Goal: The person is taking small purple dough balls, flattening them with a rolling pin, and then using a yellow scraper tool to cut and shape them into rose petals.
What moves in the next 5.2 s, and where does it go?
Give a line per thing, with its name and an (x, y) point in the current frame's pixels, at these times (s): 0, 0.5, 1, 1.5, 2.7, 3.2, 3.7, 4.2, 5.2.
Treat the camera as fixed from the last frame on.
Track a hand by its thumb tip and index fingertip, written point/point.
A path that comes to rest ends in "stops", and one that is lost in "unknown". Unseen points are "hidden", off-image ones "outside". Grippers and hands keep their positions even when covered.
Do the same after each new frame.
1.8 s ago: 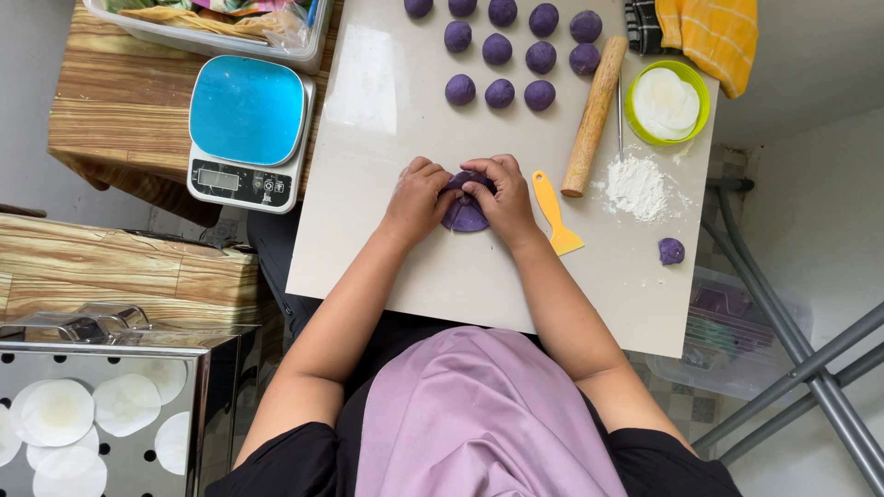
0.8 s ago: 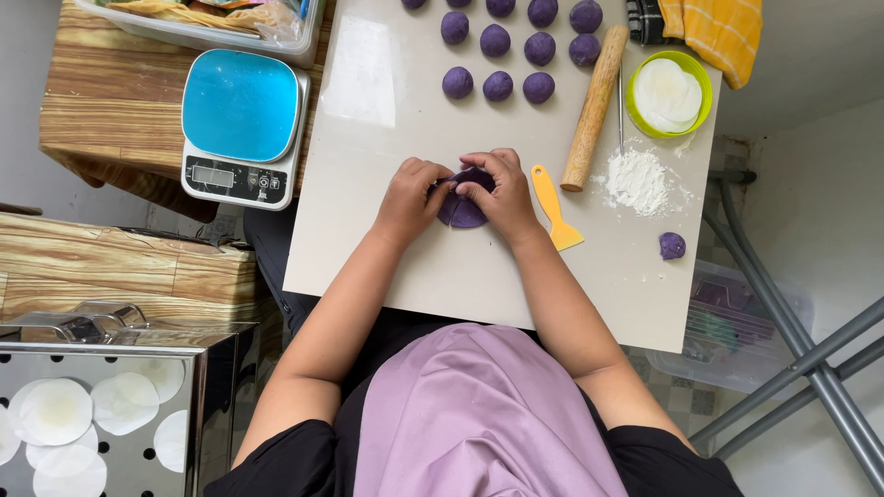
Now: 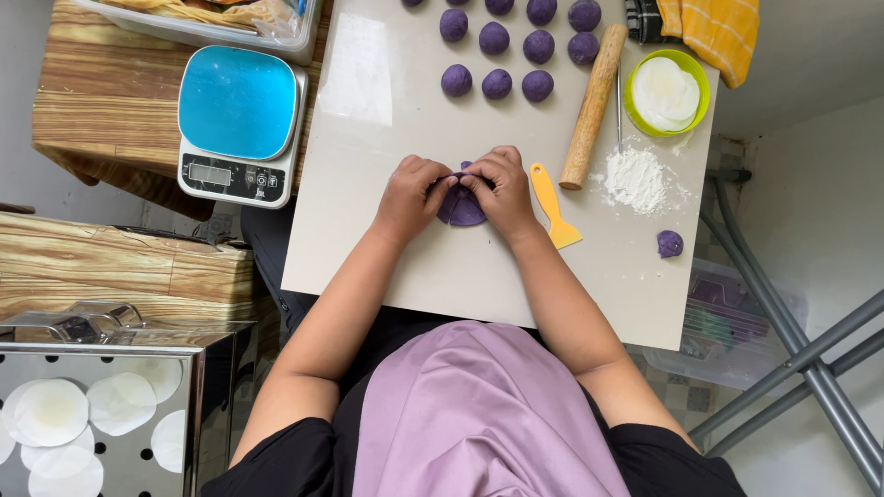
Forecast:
left hand: (450, 179)/(450, 178) (455, 183)/(450, 171) (459, 190)/(452, 160) (454, 189)/(446, 188) (449, 189)/(450, 162) (454, 197)/(456, 169) (456, 197)/(455, 167) (451, 203)/(455, 167) (448, 200)/(453, 172)
right hand: (460, 175)/(462, 173) (461, 173)/(462, 174) (464, 171)/(464, 172) (463, 172)/(461, 169) (457, 177)/(461, 156) (461, 173)/(465, 170) (472, 181)/(471, 172) (469, 193)/(469, 175) (485, 178)/(488, 171)

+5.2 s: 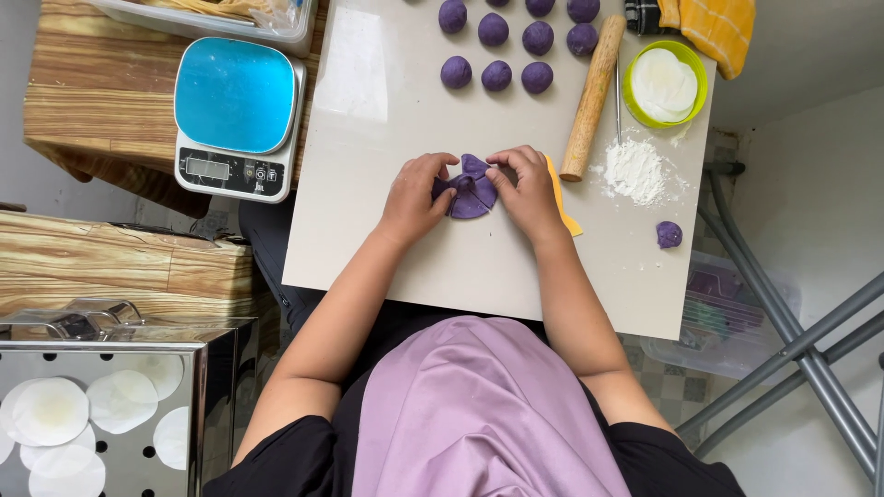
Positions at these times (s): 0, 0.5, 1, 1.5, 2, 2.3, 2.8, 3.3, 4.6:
left hand: (450, 192)/(455, 163) (448, 188)/(456, 167) (488, 182)/(498, 167) (487, 171)/(491, 166) (481, 169)/(479, 172) (485, 174)/(489, 161) (482, 169)/(480, 170) (479, 170)/(481, 167) (481, 163)/(484, 160)
right hand: (486, 170)/(489, 162) (491, 178)/(496, 180) (489, 172)/(501, 169) (474, 182)/(488, 188) (478, 183)/(487, 181) (485, 177)/(488, 186) (480, 178)/(487, 168) (479, 177)/(486, 187) (481, 184)/(492, 191)

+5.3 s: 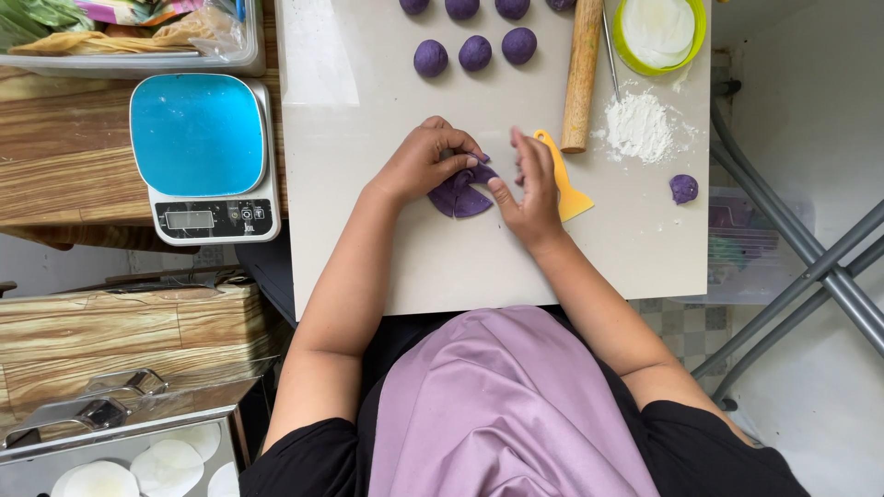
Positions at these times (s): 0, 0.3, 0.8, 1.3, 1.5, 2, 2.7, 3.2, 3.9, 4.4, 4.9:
left hand: (474, 159)/(477, 159) (482, 165)/(485, 147) (470, 166)/(479, 153) (474, 168)/(477, 158) (473, 165)/(475, 163) (475, 143)/(482, 131) (462, 158)/(472, 153) (469, 155)/(470, 154) (457, 147)/(465, 138) stops
right hand: (493, 175)/(511, 137) (476, 168)/(482, 173) (480, 165)/(481, 167) (482, 166)/(490, 155) (479, 172)/(487, 161) (481, 168)/(487, 161) (479, 169)/(482, 168) (480, 169)/(483, 165) (484, 170)/(487, 165) (476, 197)/(477, 165) (478, 195)/(476, 169)

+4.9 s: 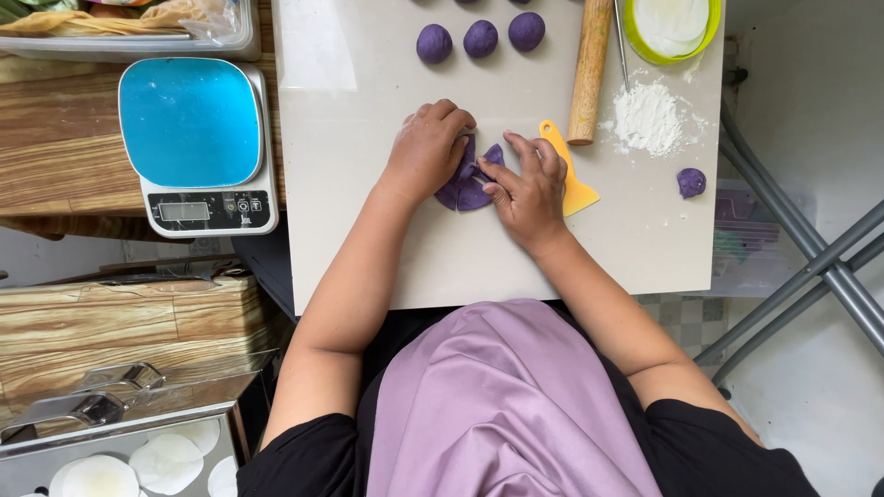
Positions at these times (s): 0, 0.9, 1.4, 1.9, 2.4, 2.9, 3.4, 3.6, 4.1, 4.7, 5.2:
left hand: (462, 140)/(468, 129) (461, 140)/(467, 130) (461, 140)/(466, 130) (434, 99)/(443, 92) (432, 99)/(438, 93) (431, 98)/(437, 94) (432, 98)/(438, 91) (432, 98)/(438, 91) (434, 99)/(443, 92) stops
right hand: (482, 189)/(480, 161) (487, 183)/(485, 154) (487, 183)/(488, 149) (294, 398)/(294, 381) (299, 417)/(310, 390) (304, 427)/(323, 378) (303, 424)/(306, 399) (308, 418)/(321, 380) (503, 196)/(502, 148) (498, 205)/(499, 150) (495, 210)/(496, 176)

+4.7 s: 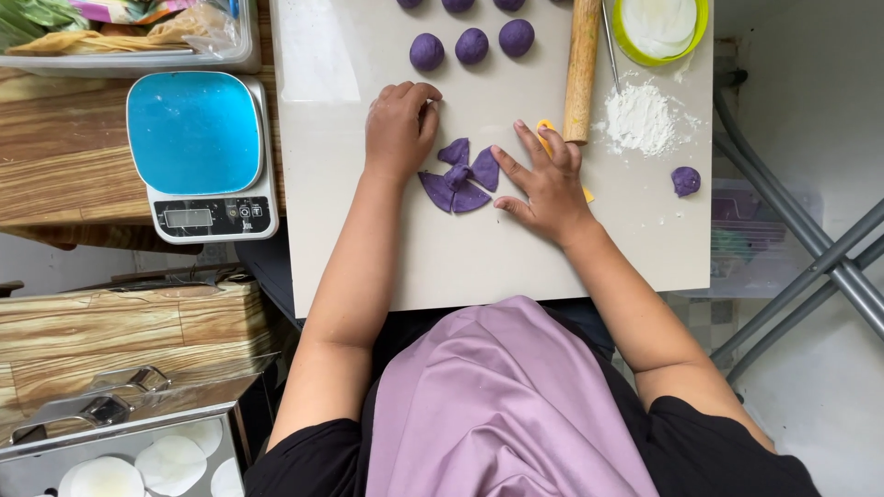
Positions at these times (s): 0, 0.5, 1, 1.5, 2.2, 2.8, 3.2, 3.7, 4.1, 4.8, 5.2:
right hand: (492, 206)/(492, 153) (488, 211)/(489, 178) (492, 212)/(490, 187) (490, 212)/(489, 191) (480, 215)/(484, 170) (473, 214)/(479, 160) (471, 212)/(477, 156) (475, 207)/(483, 151) (478, 198)/(487, 149) (480, 195)/(494, 147) (475, 212)/(483, 153)

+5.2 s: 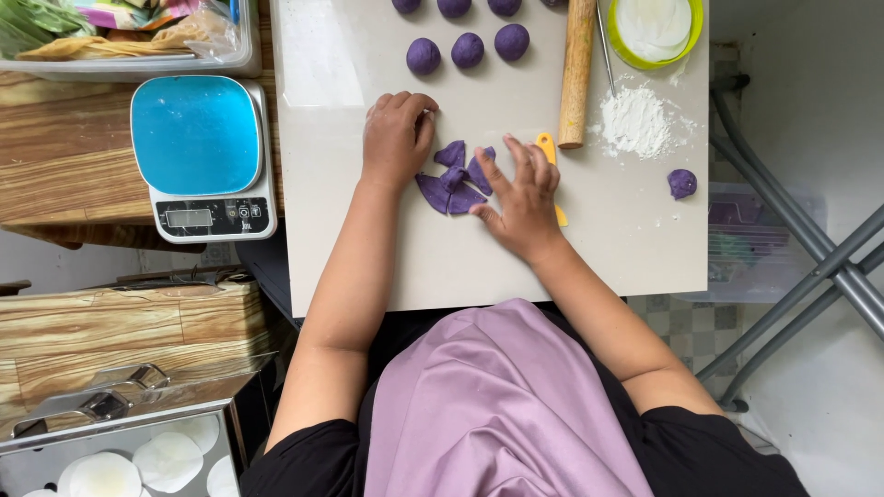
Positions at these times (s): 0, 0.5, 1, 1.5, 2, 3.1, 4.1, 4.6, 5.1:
right hand: (469, 212)/(477, 154) (473, 209)/(477, 160) (480, 198)/(487, 155) (479, 208)/(476, 177) (486, 206)/(487, 172) (481, 214)/(485, 195) (484, 208)/(494, 206) (489, 174)/(493, 146) (483, 152)/(490, 155)

